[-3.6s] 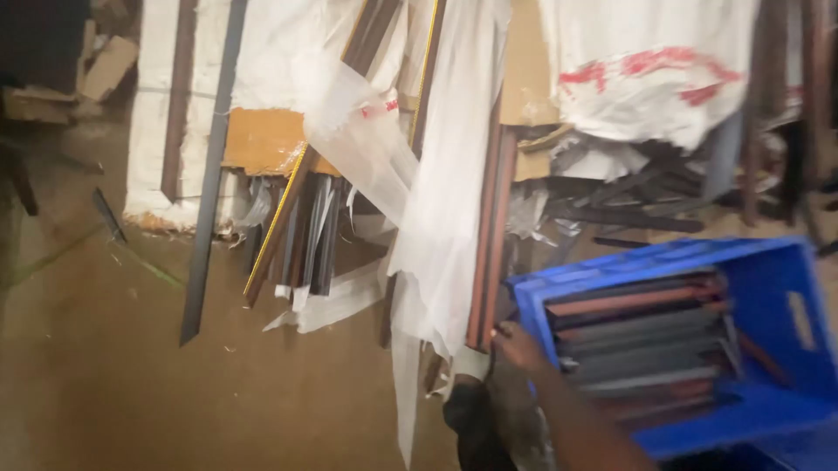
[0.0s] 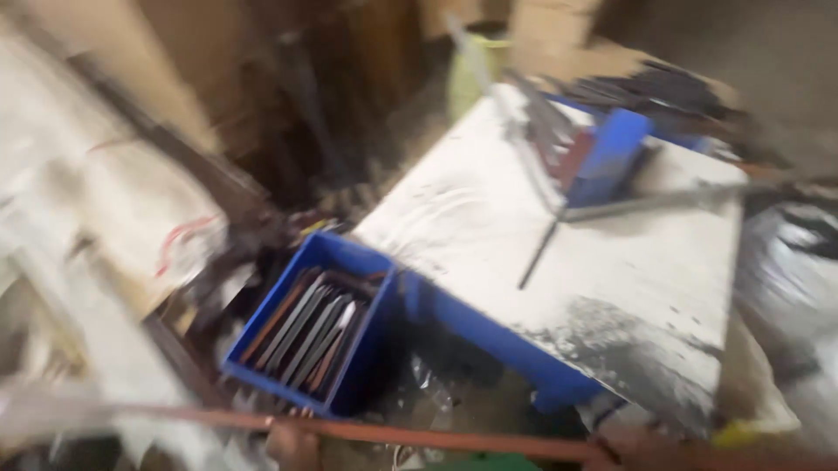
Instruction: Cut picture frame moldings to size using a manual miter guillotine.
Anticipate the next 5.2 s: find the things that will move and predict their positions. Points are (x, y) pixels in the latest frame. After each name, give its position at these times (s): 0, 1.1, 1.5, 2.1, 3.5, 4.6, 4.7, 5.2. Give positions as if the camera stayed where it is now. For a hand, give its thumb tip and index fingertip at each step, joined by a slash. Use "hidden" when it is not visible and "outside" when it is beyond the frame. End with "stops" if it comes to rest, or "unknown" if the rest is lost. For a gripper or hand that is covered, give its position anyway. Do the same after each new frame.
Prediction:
long red-brown molding strip: (393, 436) (520, 244) (519, 248) (503, 241) (523, 257) (474, 246) (472, 246) (529, 257)
right hand: outside/(588, 453) (601, 234)/(624, 226) (605, 233)/(627, 229) (602, 232)/(625, 224) (616, 248)/(626, 249) (620, 254)/(638, 242) (621, 275)/(638, 263) (581, 267)/(604, 251)

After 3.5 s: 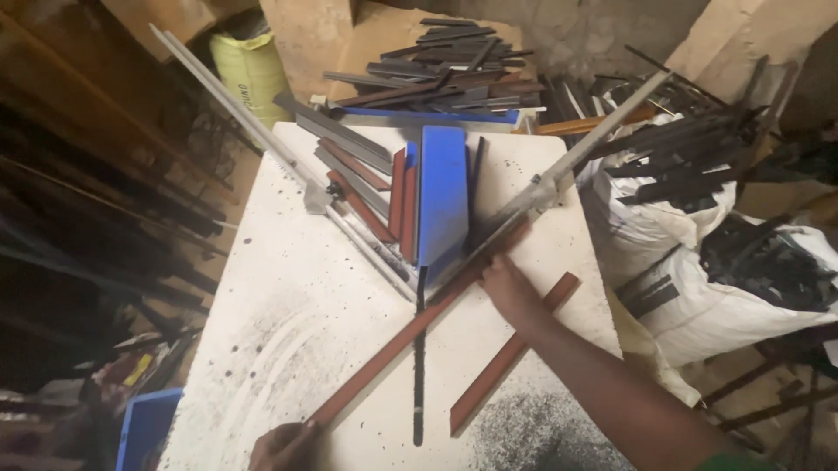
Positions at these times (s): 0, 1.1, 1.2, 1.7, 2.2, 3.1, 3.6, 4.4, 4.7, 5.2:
long red-brown molding strip: (386, 356) (315, 402) (311, 412) (394, 374) (403, 345) (314, 403) (397, 382) (407, 345) (381, 350) (323, 413)
short red-brown molding piece: hidden (510, 287) (525, 319) (561, 356) stops
short red-brown molding piece: hidden hidden hidden hidden hidden (510, 316) (569, 352) stops
left hand: (313, 432)/(314, 425) (348, 390)/(348, 379) (347, 392)/(349, 383) (400, 396)/(407, 372) unknown
right hand: (480, 285)/(490, 276) (490, 303)/(498, 269) (504, 333)/(512, 298) (458, 346)/(472, 307) (478, 289)/(506, 249) (489, 325)/(498, 280) (461, 348)/(473, 311) (483, 282)/(507, 265) (489, 260)/(511, 234) (508, 338)/(511, 304)

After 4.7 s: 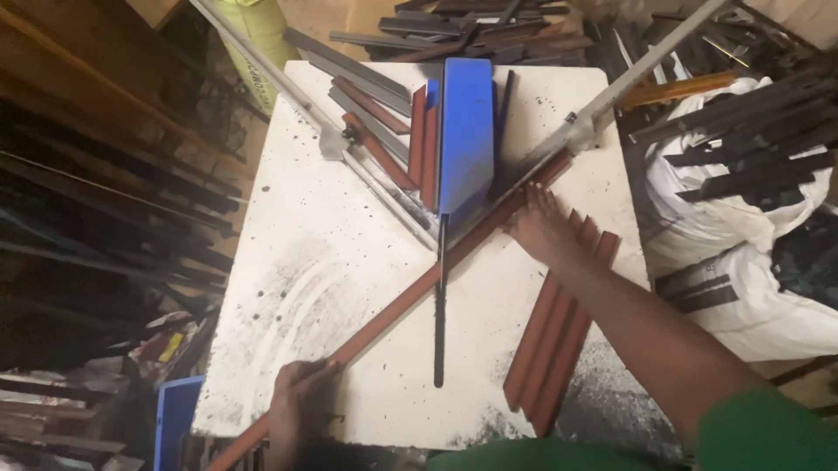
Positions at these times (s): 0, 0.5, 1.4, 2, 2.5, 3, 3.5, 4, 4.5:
long red-brown molding strip: (386, 318) (329, 377) (426, 313) (391, 320) (341, 386) (423, 323) (410, 320) (397, 322) (377, 371)
short red-brown molding piece: hidden (524, 309) (578, 341) stops
short red-brown molding piece: hidden hidden hidden hidden (552, 352) (583, 351) stops
left hand: (327, 369)/(330, 380) (333, 385)/(330, 374) (334, 398)/(337, 384) (339, 380)/(343, 361) (354, 390)/(357, 374) (366, 393)/(366, 377) (335, 401)/(339, 381) (343, 378)/(345, 365) (391, 371)/(395, 360)
right hand: (499, 228)/(524, 200) (515, 309)/(520, 274) (495, 264)/(522, 223) (492, 244)/(530, 198) (506, 342)/(518, 298) (495, 268)/(507, 234) (493, 256)/(531, 217) (497, 251)/(527, 226) (490, 339)/(503, 295)

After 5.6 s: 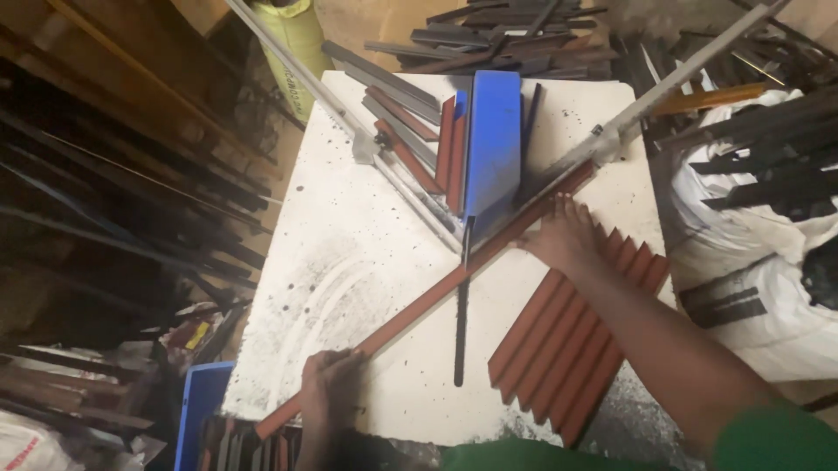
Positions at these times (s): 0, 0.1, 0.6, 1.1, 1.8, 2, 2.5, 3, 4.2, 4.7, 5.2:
long red-brown molding strip: (427, 300) (431, 300) (364, 356) (480, 284) (514, 241) (516, 241) (540, 272) (549, 280) (517, 289) (442, 267) (436, 233)
short red-brown molding piece: hidden hidden (538, 292) (543, 312) stops
left hand: (349, 361)/(352, 355) (349, 358)/(355, 355) (357, 356)/(369, 364) (428, 332)/(428, 323) (325, 359)/(319, 344) (325, 355)/(320, 339) (328, 360)/(321, 345) (326, 363)/(320, 348) (362, 376)/(363, 365) (442, 268)/(427, 244) (446, 256)/(419, 205)
right hand: (513, 242)/(555, 200) (514, 243)/(556, 201) (524, 300)/(533, 263) (486, 300)/(504, 269) (504, 261)/(541, 233) (504, 260)/(541, 233) (520, 302)/(531, 258) (461, 344)/(445, 326) (568, 242)/(557, 232) (563, 352)/(555, 329) (683, 351)/(676, 333)

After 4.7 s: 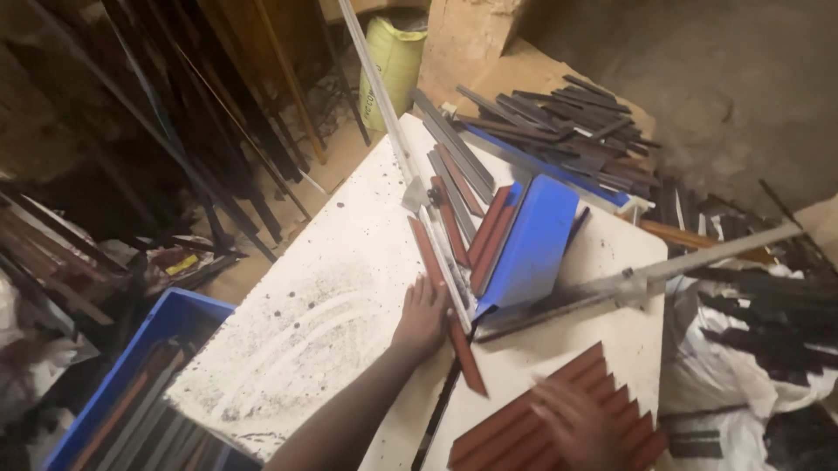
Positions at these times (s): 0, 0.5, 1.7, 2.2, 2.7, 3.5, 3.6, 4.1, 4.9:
long red-brown molding strip: (448, 307) (456, 275) (329, 323) stops
short red-brown molding piece: (529, 415) (529, 415) (529, 415) (529, 415) (529, 415) (522, 403) (525, 410) (424, 344) (447, 270)
short red-brown molding piece: (526, 399) (526, 399) (427, 329) (440, 304) (450, 286) (407, 282) (378, 313) (298, 389) (298, 389)
left hand: (444, 311)/(439, 283) (452, 301)/(445, 247) (427, 356)/(416, 317) (438, 308)/(433, 280) (449, 307)/(441, 254) (433, 300)/(422, 263) (404, 328)/(391, 293) (440, 355)/(428, 321) (456, 301)/(443, 241)
right hand: (532, 432)/(531, 407) outside/(642, 459) (501, 380)/(497, 367) unknown

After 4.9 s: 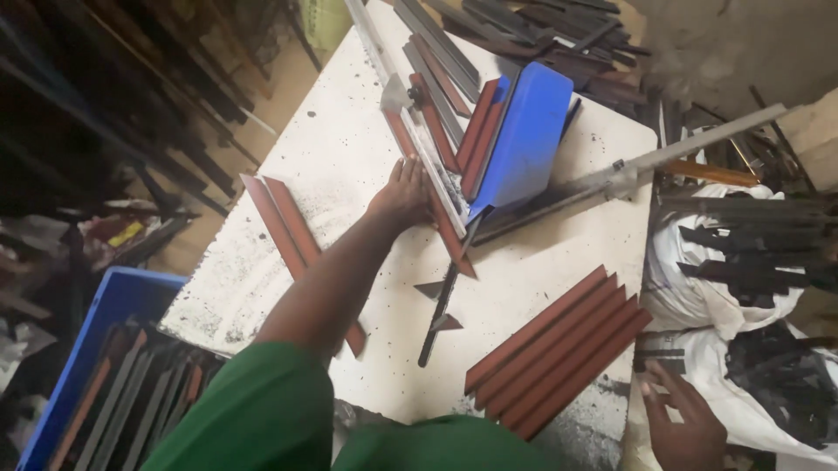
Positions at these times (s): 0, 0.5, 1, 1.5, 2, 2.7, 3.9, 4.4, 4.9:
short red-brown molding piece: (545, 341) (545, 341) (545, 341) (545, 341) (545, 341) (525, 410) (522, 388) (431, 297) (439, 240)
short red-brown molding piece: (534, 328) (518, 367) (523, 353) (419, 272) (431, 229) (404, 199) (301, 301) stops
short red-brown molding piece: (429, 195) (362, 236) (267, 335) (258, 346) stops
left hand: (435, 230)/(421, 166) (392, 250)/(378, 212) (316, 329)/(307, 295) (426, 301)/(409, 267) (427, 260)/(421, 209) (428, 244)/(409, 192) (343, 335)/(335, 302) (435, 288)/(423, 257) (442, 265)/(430, 204)
right hand: (642, 387)/(654, 363) (579, 327)/(571, 315) (588, 333)/(582, 319) (478, 349)/(483, 326) (603, 395)/(609, 377) (591, 343)/(577, 327) (592, 369)/(581, 345) (567, 367)/(571, 345) (653, 444)/(656, 430)

